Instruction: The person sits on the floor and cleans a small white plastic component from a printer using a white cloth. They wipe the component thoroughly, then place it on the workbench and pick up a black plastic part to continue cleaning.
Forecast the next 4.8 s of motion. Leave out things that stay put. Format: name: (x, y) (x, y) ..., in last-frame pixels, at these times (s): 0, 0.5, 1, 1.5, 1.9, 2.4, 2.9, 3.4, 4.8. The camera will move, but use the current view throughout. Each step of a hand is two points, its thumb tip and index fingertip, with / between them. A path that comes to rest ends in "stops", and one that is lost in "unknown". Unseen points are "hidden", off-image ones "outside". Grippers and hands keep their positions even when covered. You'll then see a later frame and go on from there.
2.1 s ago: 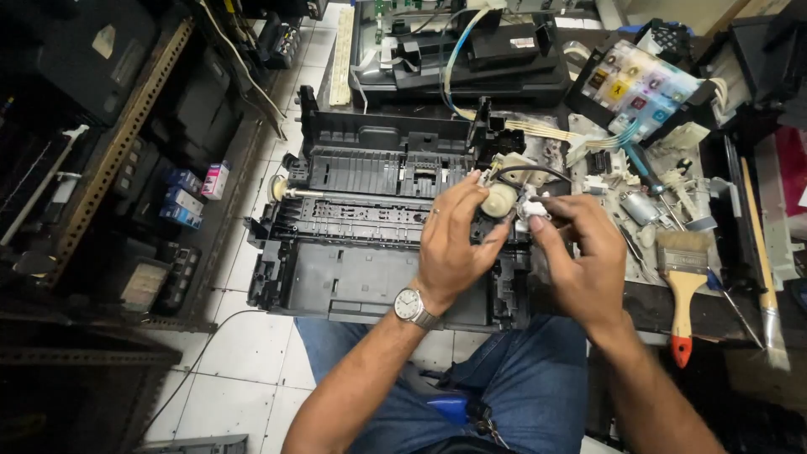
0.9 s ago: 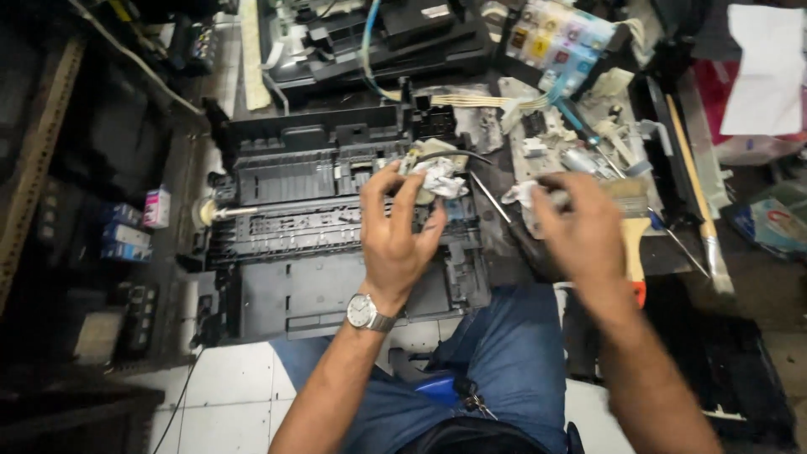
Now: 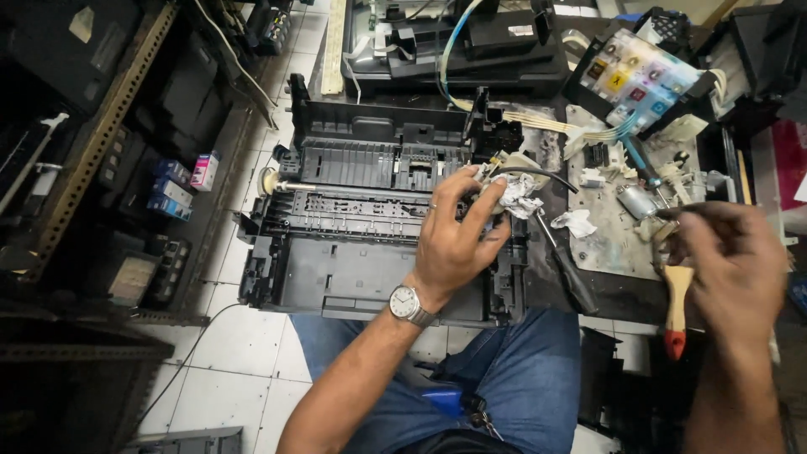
white plastic gear assembly with black tube: (511, 179) (514, 182) (516, 184) (514, 188) (518, 191) (513, 186) (513, 187) (513, 189) (522, 191)
crumpled white cloth: (520, 195) (523, 204) (523, 209) (522, 208) (524, 210) (527, 207) (538, 211) (540, 209) (527, 215)
metal tweezers: (675, 217) (586, 224) (564, 218) (570, 230) (567, 224) (576, 223) (606, 245) (606, 242) (571, 231)
left hand: (502, 212)/(500, 182) (513, 211)/(506, 187) (511, 214)/(509, 191) (519, 216)/(499, 209) (522, 218)/(502, 211) (514, 211)/(515, 205) (511, 213)/(522, 201) (518, 216)/(524, 205) (511, 221)/(517, 207)
right hand: (686, 217)/(695, 213) (553, 224)/(575, 215) (542, 216)/(557, 209) (541, 212)/(552, 216) (538, 205)/(549, 209) (547, 206)/(563, 209) (574, 234)/(599, 226) (574, 230)/(589, 228) (541, 211)/(556, 213)

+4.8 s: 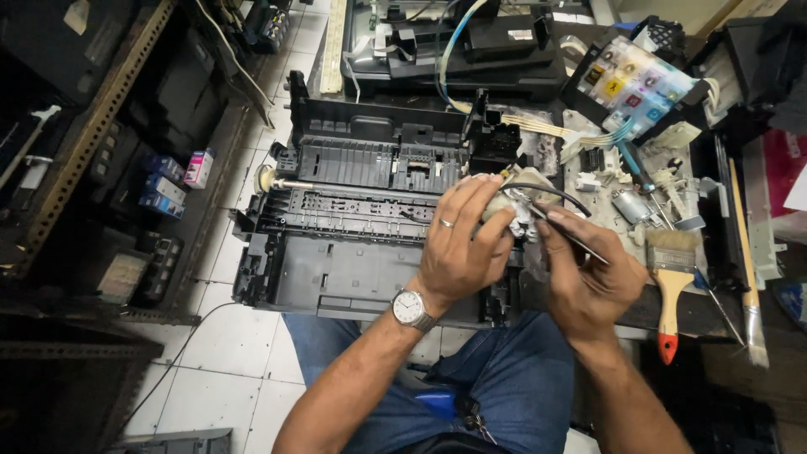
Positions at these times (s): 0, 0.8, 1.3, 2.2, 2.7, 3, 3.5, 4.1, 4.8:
white plastic gear assembly with black tube: (520, 193) (511, 189) (505, 181) (484, 170) (449, 159) (441, 155) (439, 143) (432, 142) (417, 138)
crumpled white cloth: (525, 217) (522, 207) (518, 202) (488, 217) stops
metal tweezers: (567, 233) (570, 235) (568, 229) (581, 222) (627, 257) (631, 270) (653, 301) (653, 299) (650, 267)
left hand: (508, 223)/(514, 209) (507, 214)/(498, 209) (501, 206)/(493, 197) (484, 194)/(471, 176) (449, 178)/(418, 155) (431, 171)/(404, 141) (412, 161)/(412, 134) (402, 156)/(406, 133) (392, 151)/(378, 120)
right hand: (538, 213)/(553, 215) (544, 218)/(556, 221) (540, 209)/(551, 210) (566, 216)/(579, 216) (609, 255)/(626, 255) (615, 263)/(628, 262) (639, 288)/(649, 290) (641, 289)/(654, 282) (639, 263)/(647, 251)

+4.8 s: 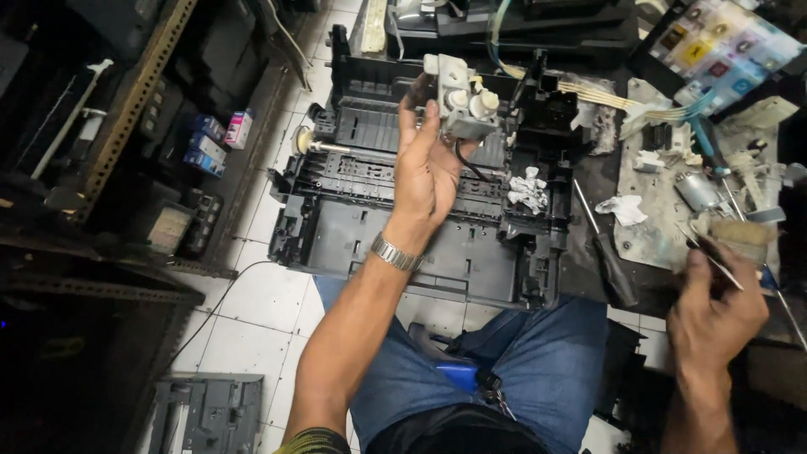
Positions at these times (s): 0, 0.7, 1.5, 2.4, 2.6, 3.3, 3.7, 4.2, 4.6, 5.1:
white plastic gear assembly with black tube: (463, 101) (484, 115) (603, 164) (623, 159) stops
crumpled white cloth: (527, 190) (527, 190) hidden (541, 203) (546, 190) (558, 220) (637, 199) (645, 195) stops
metal tweezers: (712, 259) (661, 240) hidden hidden hidden (662, 243) stops
left hand: (436, 113)/(422, 79) (455, 127)/(455, 89) (590, 160)/(603, 112) (514, 191)/(535, 187) (520, 171)/(531, 180) (551, 210)/(552, 197) (467, 227)/(467, 184) (449, 251)/(436, 274) (439, 241)/(436, 238) (442, 239)/(428, 221)
right hand: (700, 253)/(711, 241) (678, 264)/(664, 227) (599, 218)/(661, 177) (613, 190)/(652, 166) (602, 192)/(640, 164) (553, 237)/(570, 215) (646, 216)/(642, 208) (658, 221)/(679, 208) (682, 173)/(691, 181) (695, 146)/(702, 123)

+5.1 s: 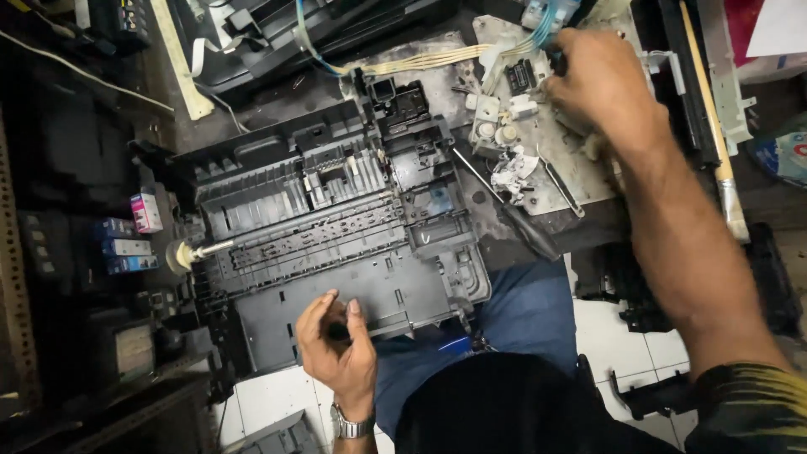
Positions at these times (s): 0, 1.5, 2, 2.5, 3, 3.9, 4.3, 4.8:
small black and white plastic part: (527, 76) (509, 192) (487, 213) (486, 213) (488, 207) (477, 207) (471, 213) (490, 200)
left hand: (352, 305)/(328, 300) (467, 242)/(454, 152) (463, 246)/(465, 166) (471, 250)/(463, 171) (471, 246)/(465, 173) (471, 219)/(463, 166) (473, 226)/(464, 169) (470, 242)/(455, 156)
right hand: (550, 84)/(549, 54) (513, 238)/(539, 169) (494, 258)/(510, 187) (496, 257)/(508, 183) (501, 243)/(512, 178) (492, 244)/(499, 201) (489, 244)/(492, 207) (506, 237)/(523, 184)

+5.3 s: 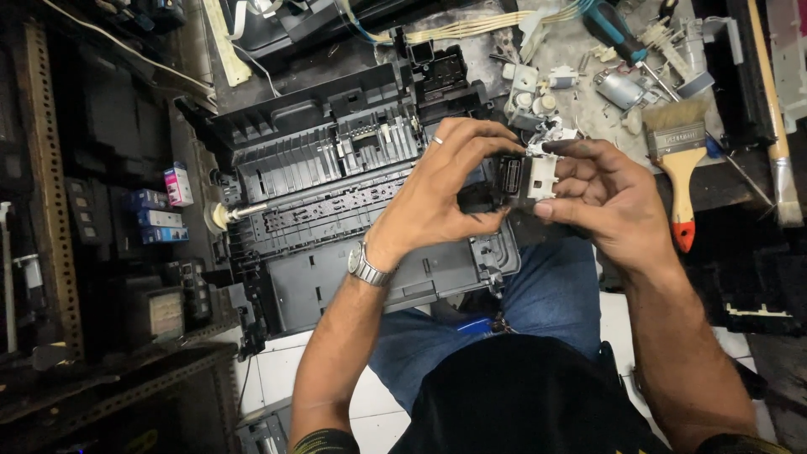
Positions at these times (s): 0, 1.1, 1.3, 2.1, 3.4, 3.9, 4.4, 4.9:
crumpled white cloth: (555, 134) (555, 134) (555, 134) (553, 123) (542, 121) (499, 123) (506, 134) (522, 134)
small black and white plastic part: (526, 177) (510, 148) (501, 136) (497, 132) (499, 139) (489, 154) (493, 149) (482, 133)
left hand: (514, 210)/(518, 151) (509, 194)/(489, 128) (500, 183)/(480, 116) (502, 176)/(478, 110) (508, 170)/(486, 117) (509, 190)/(487, 127) (511, 192)/(494, 123) (497, 179)/(471, 110)
right hand: (541, 214)/(556, 152) (598, 152)/(611, 100) (604, 148)/(611, 125) (565, 137)/(585, 142) (535, 150)/(547, 129) (502, 140)/(514, 128) (517, 137)/(531, 131) (531, 139)/(546, 131)

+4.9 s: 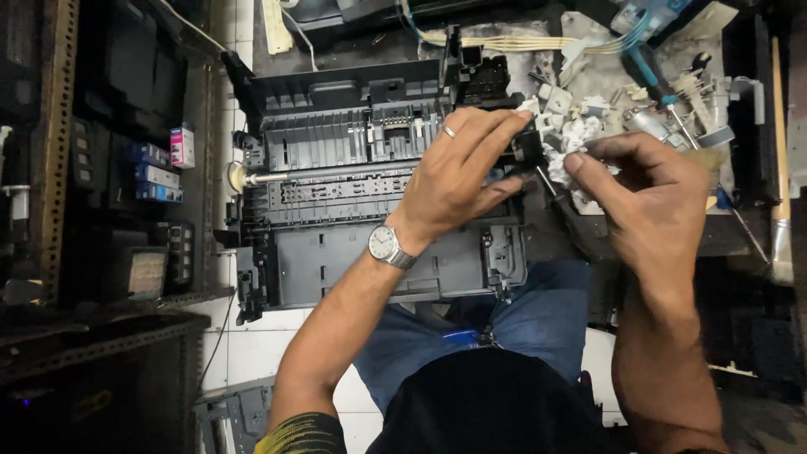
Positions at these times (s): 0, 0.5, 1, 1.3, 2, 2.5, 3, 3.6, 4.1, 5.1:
crumpled white cloth: (575, 144) (557, 163) (558, 137) (567, 144) (573, 171) (559, 175) (619, 150) (579, 151) (551, 176) (613, 137)
small black and white plastic part: (528, 139) (531, 148) (534, 146) (536, 144) (542, 141) (545, 133) (536, 129) (522, 148) (534, 133) (534, 134)
left hand: (533, 186)/(522, 114) (532, 193)/(531, 124) (534, 203)/(536, 126) (535, 207)/(540, 133) (541, 195)/(543, 135) (540, 192)/(537, 115) (527, 174)/(512, 111) (526, 192)/(514, 128) (526, 192)/(510, 125) (525, 173)/(506, 119)
right hand: (571, 154)/(586, 150) (545, 164)/(557, 166) (546, 152)/(569, 138) (556, 151)/(572, 148) (560, 175)/(575, 167) (546, 173)/(564, 168) (625, 157)/(643, 168) (544, 148)/(564, 138) (531, 190)/(529, 159) (638, 115)/(637, 106)

